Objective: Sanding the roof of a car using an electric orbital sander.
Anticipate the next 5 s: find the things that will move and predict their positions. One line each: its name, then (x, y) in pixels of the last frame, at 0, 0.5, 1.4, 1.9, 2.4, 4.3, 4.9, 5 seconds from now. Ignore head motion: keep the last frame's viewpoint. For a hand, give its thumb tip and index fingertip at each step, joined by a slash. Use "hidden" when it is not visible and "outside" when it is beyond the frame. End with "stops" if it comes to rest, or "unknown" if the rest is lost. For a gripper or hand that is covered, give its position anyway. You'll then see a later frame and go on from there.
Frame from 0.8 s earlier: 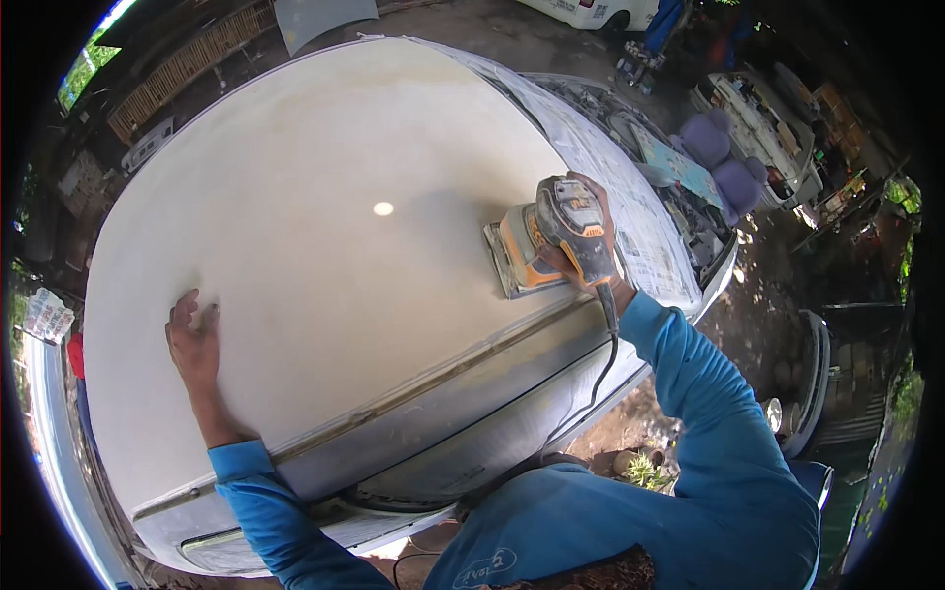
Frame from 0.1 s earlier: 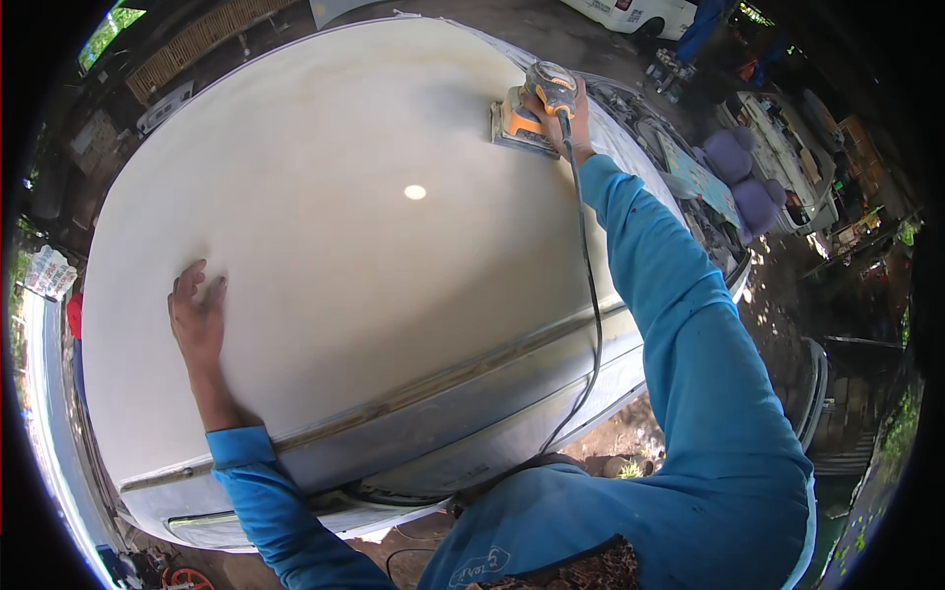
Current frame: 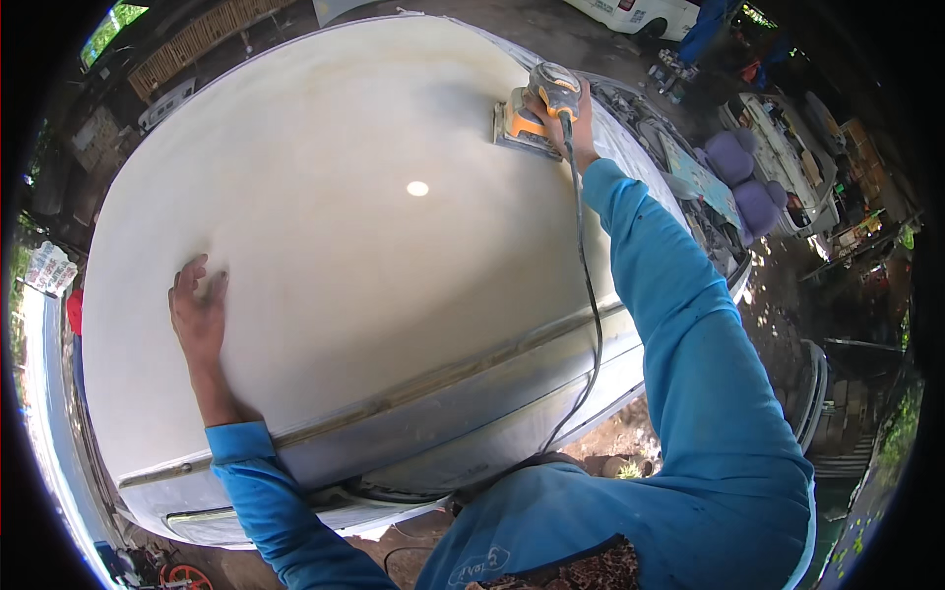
orange and gray electric sander: (537, 108) (525, 243) (506, 259) (464, 236) (373, 289) (440, 307) (555, 278) (590, 265)
left hand: (219, 278)/(202, 257) (216, 273)/(200, 252) (218, 270)/(200, 250) (239, 260)/(217, 239) (435, 266)/(395, 189) (439, 305)/(455, 233) (547, 282)/(574, 225) (585, 269)/(613, 219)
right hand: (522, 99)/(558, 78) (503, 265)/(541, 168) (485, 282)/(524, 180) (441, 253)/(499, 158) (415, 310)/(411, 245) (649, 310)/(652, 297) stops

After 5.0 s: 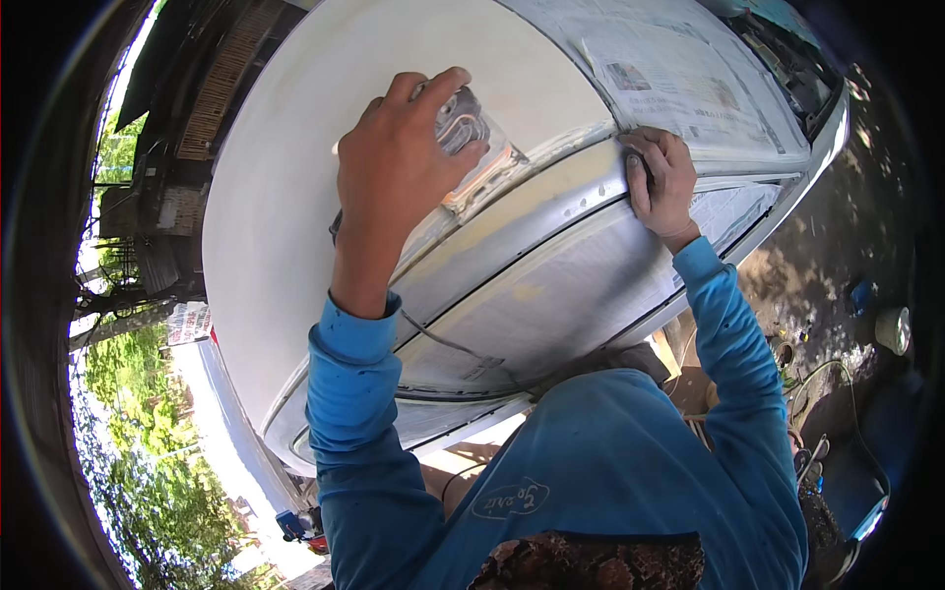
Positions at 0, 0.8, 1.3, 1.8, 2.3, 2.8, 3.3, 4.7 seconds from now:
orange and gray electric sander: (461, 140) (331, 262) (376, 220) (440, 165) (334, 260) (358, 241) (536, 107) (277, 340)
left hand: (464, 145)/(457, 82) (338, 266)/(309, 220) (375, 227)/(353, 174) (438, 172)/(427, 110) (333, 270)/(307, 223) (358, 249)/(333, 196) (533, 113)/(541, 49) (281, 335)/(251, 311)
right hand: (636, 157)/(628, 139) (641, 154)/(632, 137) (640, 155)/(630, 137) (640, 157)/(631, 138) (641, 155)/(632, 138) (642, 155)/(631, 136) (635, 161)/(629, 140) (651, 145)/(639, 129)

